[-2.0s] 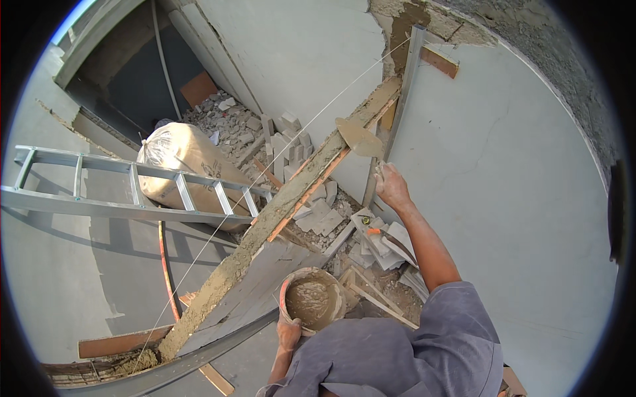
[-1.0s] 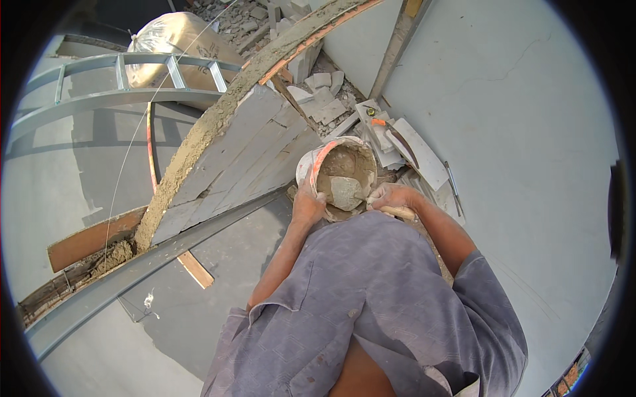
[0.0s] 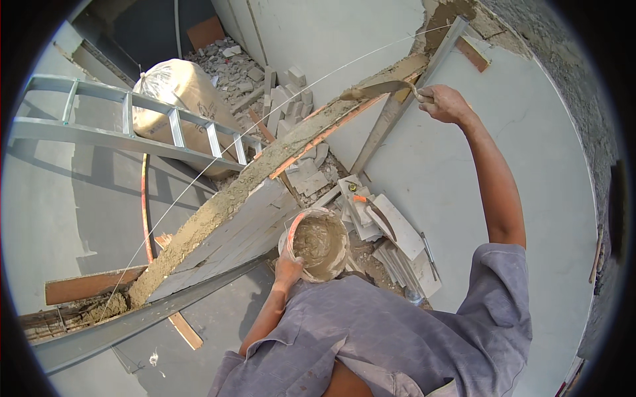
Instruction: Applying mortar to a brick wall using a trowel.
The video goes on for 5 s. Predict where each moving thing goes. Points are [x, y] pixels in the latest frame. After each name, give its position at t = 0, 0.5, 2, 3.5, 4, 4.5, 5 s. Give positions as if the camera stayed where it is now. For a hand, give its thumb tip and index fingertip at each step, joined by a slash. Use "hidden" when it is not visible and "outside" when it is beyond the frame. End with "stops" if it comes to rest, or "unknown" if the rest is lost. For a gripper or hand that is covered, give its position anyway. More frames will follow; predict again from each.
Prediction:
metal trowel with wooden handle: [390, 87] [412, 73] [391, 88] [365, 98] [361, 154] [422, 95] [328, 139]
mortar-caked orange bucket: [316, 245] [306, 245] [304, 246] [306, 247] [302, 250] stops
left hand: [298, 260]/[290, 240] [290, 264]/[280, 245] [285, 262]/[277, 246] [285, 263]/[276, 248] [284, 268]/[273, 248] [277, 276]/[268, 257] [284, 274]/[273, 258]
right hand: [423, 109]/[423, 104] [443, 92]/[440, 86] [405, 120]/[407, 117] [362, 141]/[367, 139] [365, 186]/[367, 180] [404, 108]/[401, 114] [329, 172]/[335, 171]

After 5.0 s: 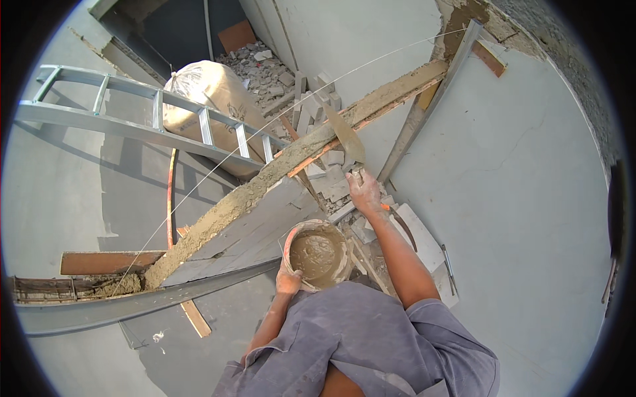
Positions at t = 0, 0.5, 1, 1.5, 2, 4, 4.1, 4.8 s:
metal trowel with wooden handle: [350, 143] [375, 214] [349, 285] [351, 263] [351, 117] [300, 154] [303, 148] [360, 132]
mortar-caked orange bucket: [317, 255] [320, 259] [338, 270] [328, 257] [326, 253] [307, 279] [307, 279] [295, 279]
left hand: [299, 273]/[290, 256] [307, 278]/[295, 259] [325, 284]/[315, 256] [313, 274]/[303, 254] [313, 269]/[298, 248] [296, 297]/[284, 282] [295, 297]/[283, 283] [283, 296]/[273, 285]
right hand: [349, 175]/[356, 174] [386, 237]/[389, 234] [367, 294]/[372, 294] [377, 275]/[383, 279] [390, 127]/[390, 117] [325, 190]/[331, 189] [329, 187]/[333, 184] [366, 174]/[375, 158]

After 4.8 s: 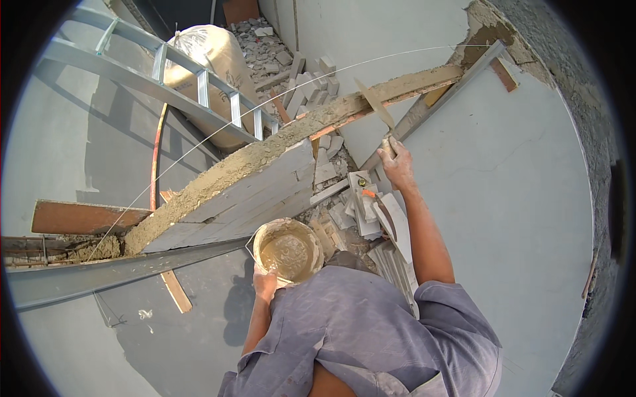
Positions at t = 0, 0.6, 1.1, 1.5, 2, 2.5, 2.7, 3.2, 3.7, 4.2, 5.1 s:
metal trowel with wooden handle: [381, 111] [365, 114] [318, 144] [334, 135] [345, 129] [443, 100] [427, 104] [357, 135] [305, 173] [274, 225] [250, 239]
mortar-caked orange bucket: [287, 252] [281, 251] [284, 250] [281, 254] [276, 251] [274, 251] [272, 254] [272, 262] [270, 261] [258, 263] [244, 281]
left hand: [274, 269]/[263, 257] [271, 270]/[261, 260] [273, 270]/[263, 261] [270, 272]/[260, 261] [267, 271]/[251, 262] [262, 273]/[252, 267] [264, 278]/[251, 270] [264, 286]/[253, 279] [263, 287]/[249, 280] [245, 280]/[229, 265] [228, 277]/[217, 260]
right hand: [381, 151]/[389, 138] [369, 151]/[375, 144] [327, 186]/[332, 168] [356, 177]/[357, 157] [363, 167]/[364, 151] [430, 115]/[429, 120] [418, 124]/[414, 127] [358, 174]/[352, 174] [321, 203]/[322, 189] [311, 238]/[317, 233] [291, 246]/[288, 237]

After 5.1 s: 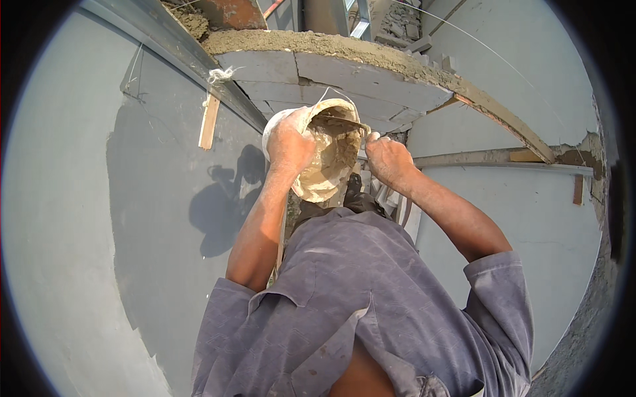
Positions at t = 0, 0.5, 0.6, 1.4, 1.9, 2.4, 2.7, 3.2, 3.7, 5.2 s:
metal trowel with wooden handle: [345, 122] [334, 184] [328, 165] [399, 143] [325, 180] [325, 188] [386, 131] [456, 83] [457, 88] [463, 76]
mortar-caked orange bucket: [318, 150] [331, 153] [329, 150] [303, 133] [305, 153] [305, 153] [332, 129] [309, 156] [283, 197] [284, 188]
left hand: [306, 135]/[308, 112] [308, 132]/[314, 111] [301, 136]/[304, 115] [270, 131]/[267, 111] [271, 147]/[271, 123] [278, 146]/[277, 123] [297, 135]/[287, 110] [287, 167]/[274, 153] [267, 216]/[254, 205] [269, 205]/[253, 191]
right hand: [378, 156]/[380, 147] [349, 194]/[350, 203] [347, 190]/[347, 191] [434, 184]/[432, 169] [362, 190]/[372, 191] [360, 201]/[364, 203] [427, 161]/[432, 167] [486, 116]/[489, 103] [487, 129]/[491, 115] [478, 120]/[482, 105]

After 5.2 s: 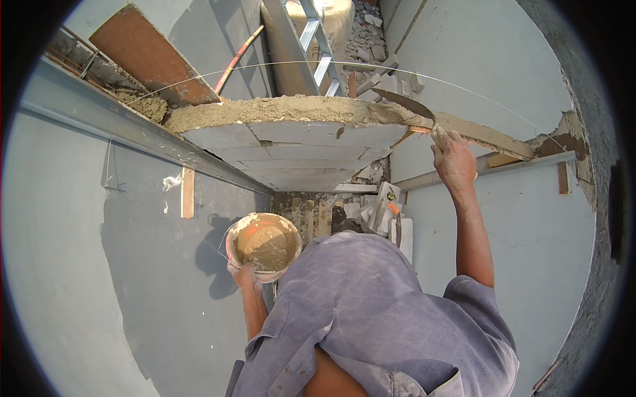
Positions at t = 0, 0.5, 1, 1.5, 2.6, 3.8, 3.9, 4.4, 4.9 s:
metal trowel with wooden handle: [411, 106] [306, 187] [295, 207] [352, 98] [374, 109] [369, 124] [367, 126] [362, 130] [361, 148]
mortar-caked orange bucket: [263, 246] [265, 223] [275, 197] [285, 185] [261, 248] [268, 238] [268, 239] [269, 236] [265, 241]
left hand: [251, 263]/[236, 251] [247, 235]/[235, 211] [252, 206]/[240, 179] [265, 198]/[250, 177] [245, 269]/[231, 258] [253, 259]/[237, 246] [253, 260]/[238, 247] [251, 255]/[238, 244] [247, 260]/[233, 248]
right hand: [433, 149]/[437, 131] [348, 202]/[347, 191] [333, 215]/[332, 217] [393, 129]/[391, 120] [400, 148]/[404, 135] [395, 142]/[399, 148] [397, 145]/[402, 152] [376, 167]/[376, 164] [363, 190]/[366, 185]

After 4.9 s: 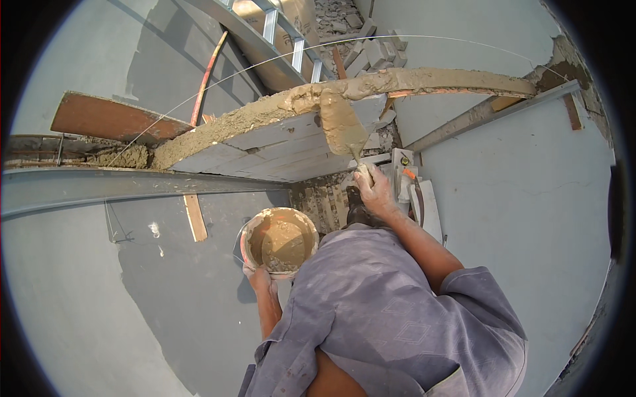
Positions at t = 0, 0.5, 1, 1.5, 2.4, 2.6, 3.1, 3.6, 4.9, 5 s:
metal trowel with wooden handle: [344, 130] [363, 118] [362, 107] [421, 101] [286, 226] [298, 217] [282, 91] [287, 101] [299, 90] [304, 89]
mortar-caked orange bucket: [279, 243] [277, 241] [277, 239] [280, 238] [268, 216] [272, 211] [274, 204] [284, 257] [278, 251] [278, 252]
left hand: [266, 265]/[251, 256] [263, 268]/[254, 259] [262, 265]/[251, 258] [264, 261]/[260, 256] [242, 231]/[234, 218] [250, 227]/[243, 221] [260, 226]/[248, 219] [273, 276]/[266, 274] [267, 272]/[260, 268] [267, 273]/[260, 269]
right hand: [357, 174]/[360, 167] [363, 163]/[367, 162] [386, 145]/[393, 145] [444, 133]/[447, 146] [321, 228]/[327, 228] [334, 219]/[342, 220] [333, 106]/[333, 97] [341, 108]/[338, 91] [346, 110]/[347, 105] [353, 112]/[353, 107]

